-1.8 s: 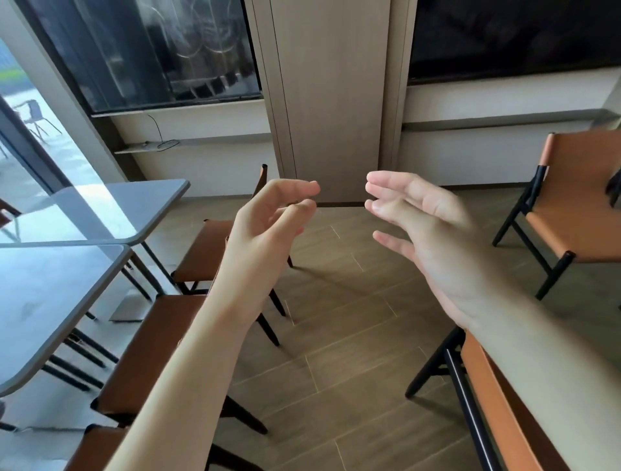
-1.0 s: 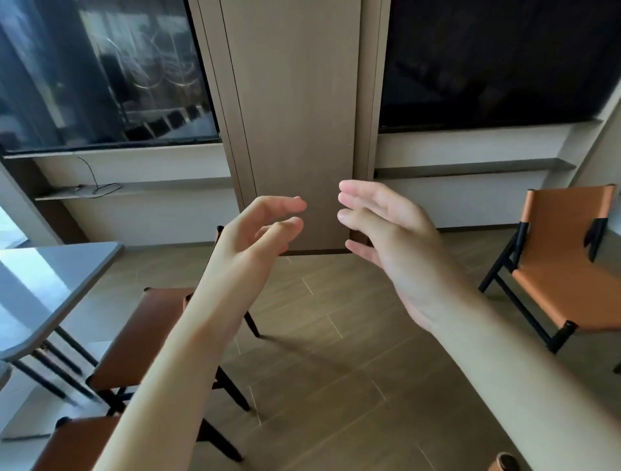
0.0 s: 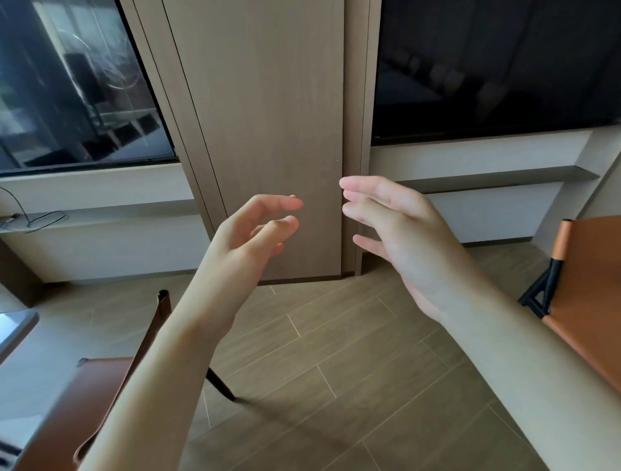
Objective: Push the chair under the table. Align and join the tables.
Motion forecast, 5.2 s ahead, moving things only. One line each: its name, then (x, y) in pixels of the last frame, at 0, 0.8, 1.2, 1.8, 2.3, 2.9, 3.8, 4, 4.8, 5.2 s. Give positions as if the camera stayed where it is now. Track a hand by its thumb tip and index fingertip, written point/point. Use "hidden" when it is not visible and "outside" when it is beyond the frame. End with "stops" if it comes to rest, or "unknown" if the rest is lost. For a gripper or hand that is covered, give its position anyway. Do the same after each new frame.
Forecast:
left hand: (288, 220)/(307, 205) (255, 157)/(263, 152) (199, 138)/(206, 135) (170, 135)/(175, 133) (165, 119)/(168, 119) (139, 121)/(140, 121) (49, 130)/(52, 126) (32, 134)/(34, 130) outside outside
right hand: (346, 202)/(335, 176) (276, 152)/(269, 143) (215, 134)/(207, 128) (183, 129)/(176, 127) (175, 115)/(170, 114) (147, 118)/(141, 117) (58, 124)/(50, 121) (40, 127)/(33, 125) outside outside

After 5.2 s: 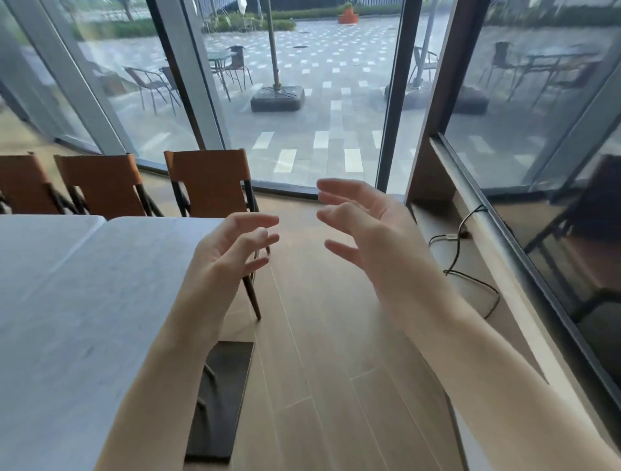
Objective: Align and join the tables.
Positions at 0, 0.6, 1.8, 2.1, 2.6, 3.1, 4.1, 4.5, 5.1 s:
left hand: (271, 223)/(279, 216) (222, 136)/(227, 131) (273, 61)/(274, 56) (283, 57)/(284, 53) (268, 57)/(270, 55) (247, 47)/(249, 45) (234, 35)/(236, 33) (233, 34)/(234, 33) (207, 42)/(208, 42)
right hand: (324, 207)/(316, 177) (254, 126)/(247, 114) (284, 59)/(280, 53) (294, 55)/(290, 49) (282, 57)/(277, 52) (259, 47)/(253, 43) (244, 36)/(239, 33) (241, 33)/(236, 29) (212, 41)/(208, 38)

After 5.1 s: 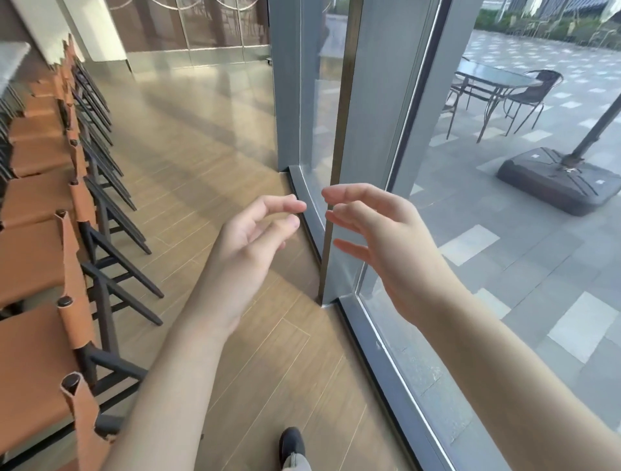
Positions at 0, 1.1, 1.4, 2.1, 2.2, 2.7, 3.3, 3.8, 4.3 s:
left hand: (293, 217)/(309, 207) (147, 120)/(157, 116) (139, 103)/(149, 99) (93, 92)/(99, 85) (86, 91)/(92, 84) (21, 59)/(26, 55) (45, 50)/(50, 45) (84, 33)/(88, 29) (84, 30)/(87, 26)
right hand: (338, 207)/(320, 192) (167, 112)/(153, 109) (155, 94)/(142, 91) (103, 78)/(92, 76) (94, 78)/(83, 76) (35, 51)/(23, 48) (59, 44)/(50, 41) (92, 28)/(86, 26) (93, 28)/(87, 25)

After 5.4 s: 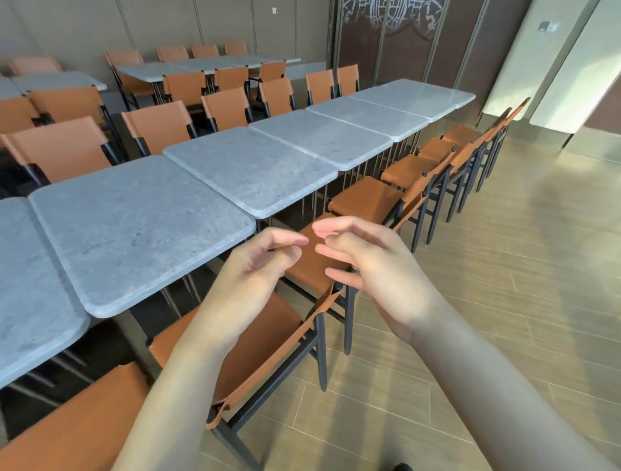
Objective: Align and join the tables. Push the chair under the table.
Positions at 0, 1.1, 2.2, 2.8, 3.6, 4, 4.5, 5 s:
grey stone-top table: (27, 286) (27, 286) (27, 286) (153, 220) (176, 228) stops
left hand: (300, 246)/(315, 241) (307, 193)/(312, 191) (205, 246)/(195, 224) (202, 267)/(189, 243) (202, 263)/(190, 237) stops
right hand: (327, 236)/(309, 225) (317, 157)/(307, 154) (211, 215)/(206, 213) (222, 236)/(216, 225) (227, 231)/(222, 228) stops

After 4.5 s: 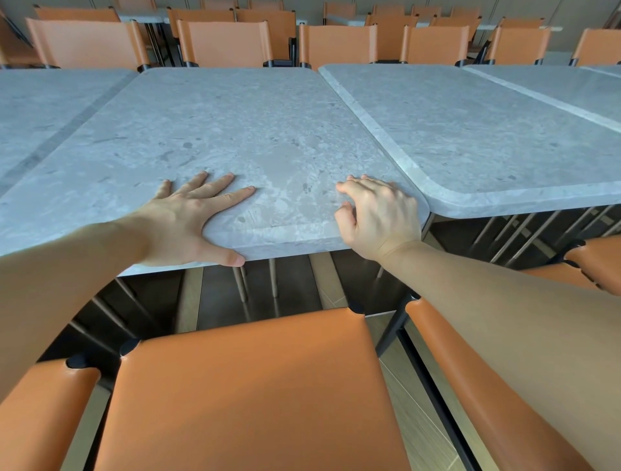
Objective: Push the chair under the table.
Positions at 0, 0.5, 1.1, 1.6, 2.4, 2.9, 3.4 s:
grey stone-top table: (228, 151) (231, 152) (228, 146) (228, 139) (248, 130) (273, 146) (272, 147)
grey stone-top table: (480, 129) (480, 129) (480, 129) (480, 129) (480, 129) (480, 129) (456, 140)
left hand: (242, 259)/(255, 184) (244, 259)/(253, 184) (245, 245)/(250, 175) (247, 187)/(256, 174) (358, 147)/(352, 133) stops
right hand: (347, 203)/(346, 202) (347, 202)/(346, 198) (343, 192)/(342, 189) (345, 186)/(341, 177) (361, 180)/(354, 178) (440, 174)/(480, 172) (443, 191)/(485, 197)

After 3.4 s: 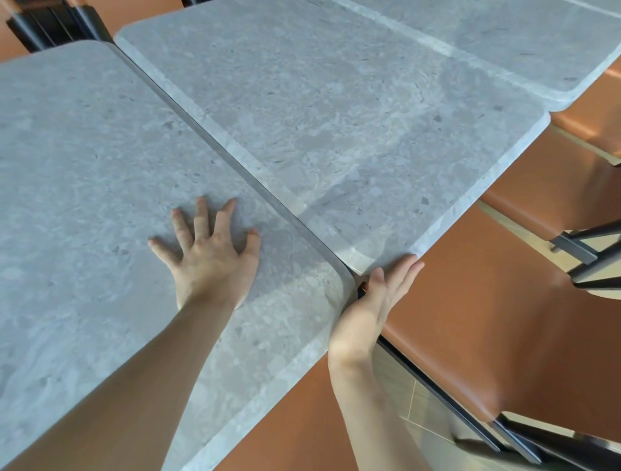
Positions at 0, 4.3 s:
grey stone-top table: (126, 243) outside
grey stone-top table: (340, 121) (17, 277)
orange leather chair with black frame: (500, 316) outside
right hand: (378, 274)/(416, 256) outside

